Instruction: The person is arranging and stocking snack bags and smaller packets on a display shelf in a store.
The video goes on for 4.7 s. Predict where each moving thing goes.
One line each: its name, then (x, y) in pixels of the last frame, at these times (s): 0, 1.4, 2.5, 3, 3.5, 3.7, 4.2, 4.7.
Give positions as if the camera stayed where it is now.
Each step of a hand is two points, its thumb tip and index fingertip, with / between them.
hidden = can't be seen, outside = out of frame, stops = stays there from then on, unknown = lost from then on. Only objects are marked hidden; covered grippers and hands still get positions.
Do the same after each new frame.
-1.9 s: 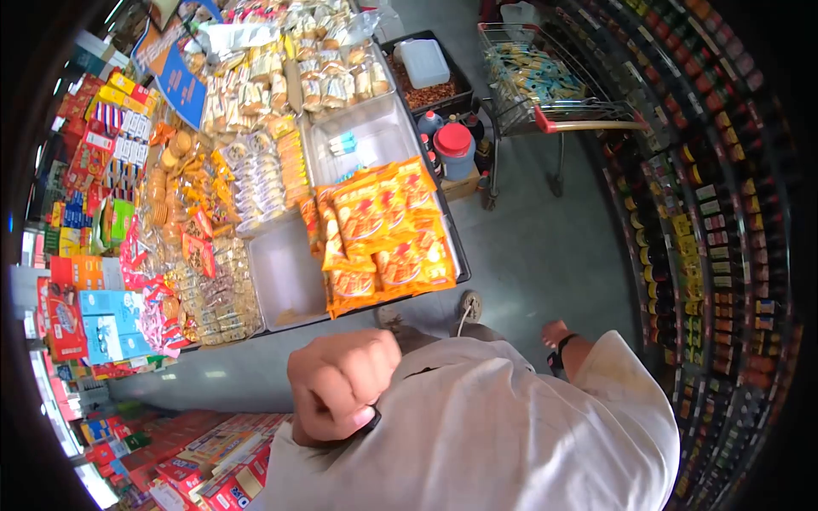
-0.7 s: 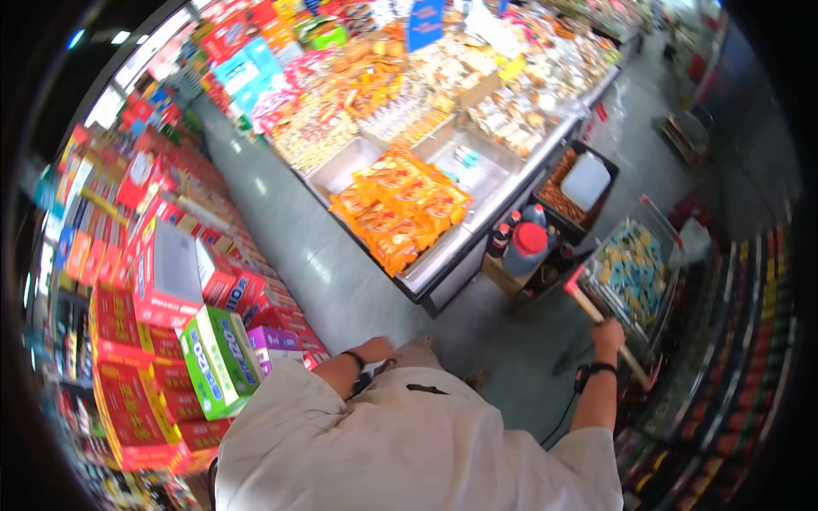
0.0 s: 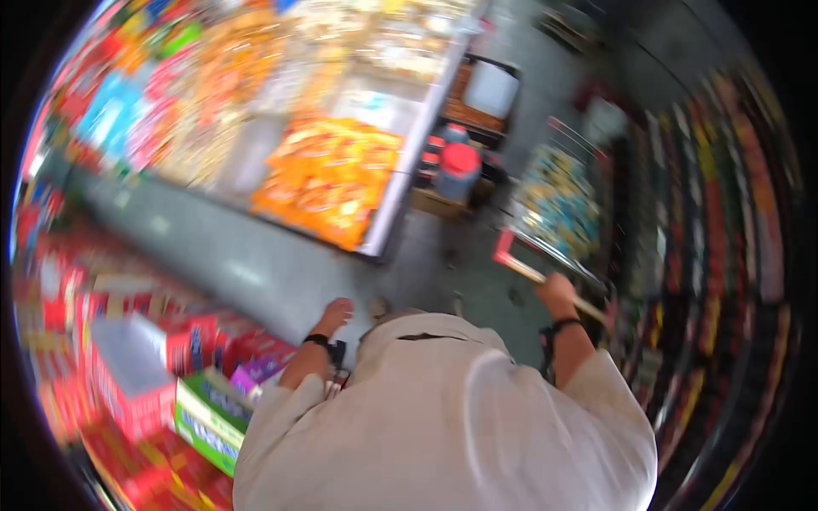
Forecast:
wire shopping cart with snack packets: (560, 215) (573, 261) (545, 315) (528, 319) (495, 307) (497, 302) (502, 290) (489, 283)
left hand: (340, 303)/(343, 299) (473, 245)/(475, 245) (486, 253)/(484, 243) (448, 258)/(445, 254) (394, 275)/(386, 269) (389, 290)/(380, 284) (398, 327)/(386, 321) (407, 363)/(403, 365)
right hand: (526, 270)/(532, 269) (565, 354)/(586, 361) (559, 428)/(566, 433) (563, 421)/(568, 423) (580, 393)/(592, 380) (593, 367)/(606, 353) (612, 317)/(623, 299) (597, 260)/(602, 240)

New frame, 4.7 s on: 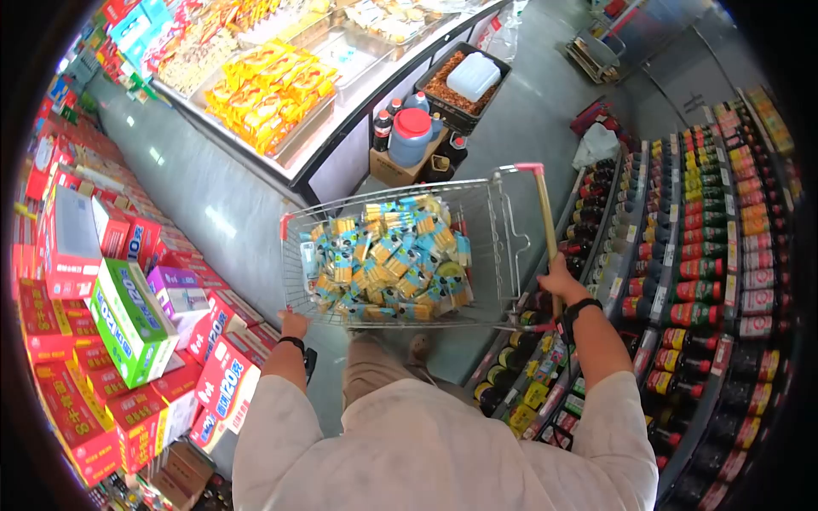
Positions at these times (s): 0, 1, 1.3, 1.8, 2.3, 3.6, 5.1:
wire shopping cart with snack packets: (409, 255) (345, 228) (351, 219) (350, 212) (364, 200) (341, 195) (341, 195)
small stack of blue snack packets: hidden hidden hidden hidden hidden (363, 159) (415, 16)
left hand: (302, 307)/(299, 310) (302, 334)/(303, 332) (306, 322)/(299, 335) (368, 270)/(368, 280) (399, 233)/(391, 251) (374, 155)/(358, 162) (418, 13)/(412, 17)
right hand: (538, 272)/(552, 252) (459, 142)/(455, 124) (456, 126)/(449, 106) (449, 119)/(445, 101) (455, 115)/(446, 100) (541, 110)/(542, 110) (429, 5)/(414, 13)

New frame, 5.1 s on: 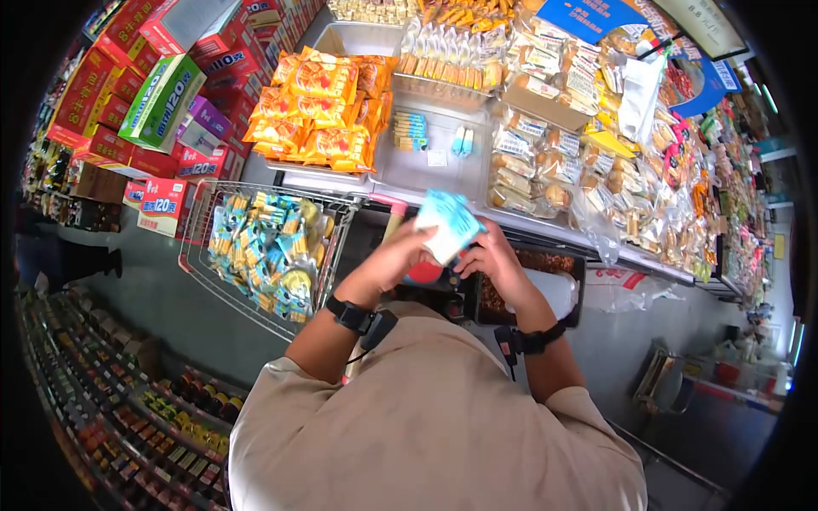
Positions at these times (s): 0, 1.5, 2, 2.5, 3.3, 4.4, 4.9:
small stack of blue snack packets: (447, 225) (442, 132) (437, 132) (440, 131) (447, 133) (445, 133) (435, 137)
left hand: (440, 231)/(451, 219) (449, 140)/(440, 130) (431, 140)/(429, 130) (449, 140)/(441, 142) (449, 137)/(439, 127) (445, 144)/(436, 140) (445, 145)/(434, 134)
right hand: (480, 235)/(468, 217) (484, 381)/(484, 382) (489, 379)/(487, 377) (497, 380)/(494, 380) (498, 382)/(497, 383) (497, 384)/(496, 386) (500, 375)/(496, 376)

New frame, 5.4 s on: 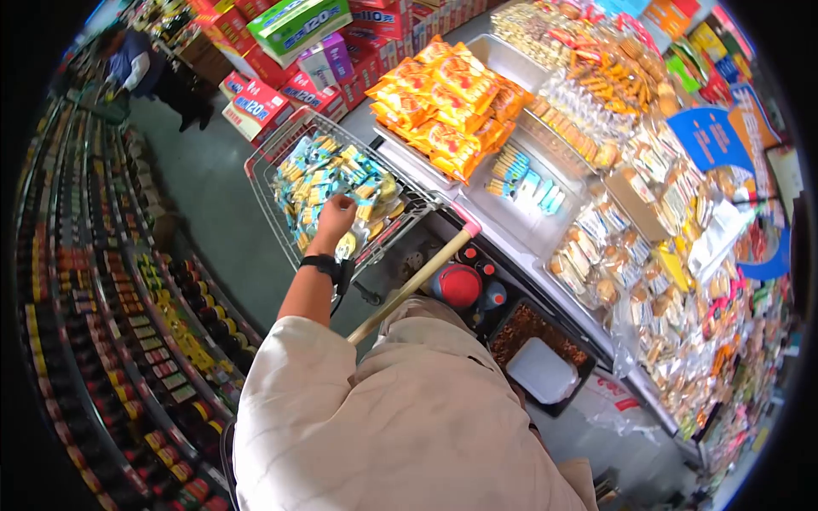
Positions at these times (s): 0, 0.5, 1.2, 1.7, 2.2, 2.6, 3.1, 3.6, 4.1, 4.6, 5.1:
small stack of blue snack packets: (530, 187) (530, 187) (530, 187) (530, 187) (530, 187) (530, 187) (530, 187) (536, 182) (546, 188) stops
blue and white snack packet: hidden (348, 202) (345, 205) (286, 228) (362, 206) (510, 238) (507, 224) (516, 199) (502, 202) (528, 194) (543, 176)
blue and white snack packet: hidden hidden hidden (338, 186) (391, 198) (525, 254) (516, 227) (523, 199) (507, 202) (536, 197) (549, 180)
left hand: (357, 207)/(348, 200) (356, 204)/(343, 191) (347, 206)/(342, 202) (286, 217)/(292, 214) (358, 204)/(373, 198) (518, 241)/(522, 229) (509, 213)/(514, 221) (520, 210)/(512, 188) (499, 213)/(501, 182) (533, 194)/(528, 166) (546, 187)/(538, 166)
right hand: (504, 384)/(503, 380) (506, 353)/(503, 350) (429, 225)/(426, 217) (340, 191)/(339, 181) (386, 213)/(387, 200) (528, 259)/(524, 247) (539, 226)/(536, 224) (523, 192)/(522, 184) (532, 197)/(536, 184) (536, 207)/(542, 187) (538, 206)/(543, 190)

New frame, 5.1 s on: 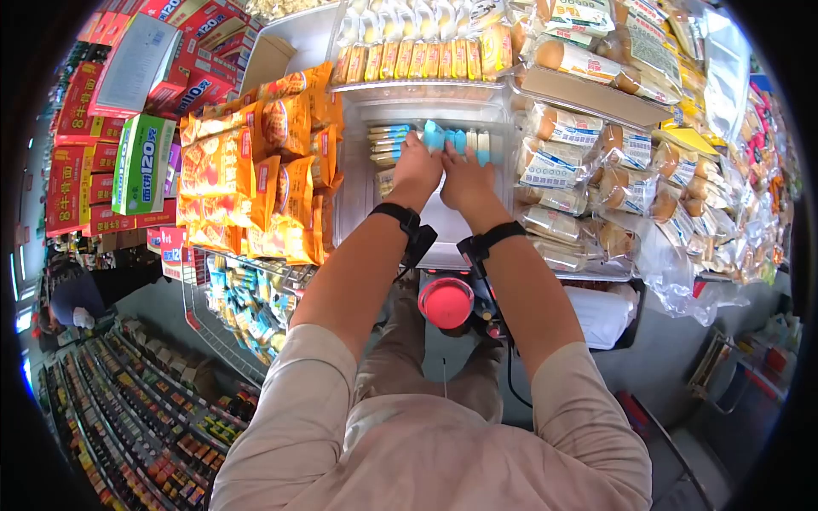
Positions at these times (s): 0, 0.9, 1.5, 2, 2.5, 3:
blue and white snack packet: (429, 137) (422, 148) (424, 153) (424, 153) hidden hidden
left hand: (440, 153)/(411, 132) (439, 193)/(438, 158) (432, 211)/(428, 178) (239, 349)/(242, 350) (259, 323)/(239, 308) (250, 339)/(242, 332)
right hand: (449, 181)/(445, 152) (456, 196)/(455, 170) (453, 205)/(452, 198) (278, 348)/(291, 349) (237, 313)/(228, 303) (275, 309)/(276, 303)

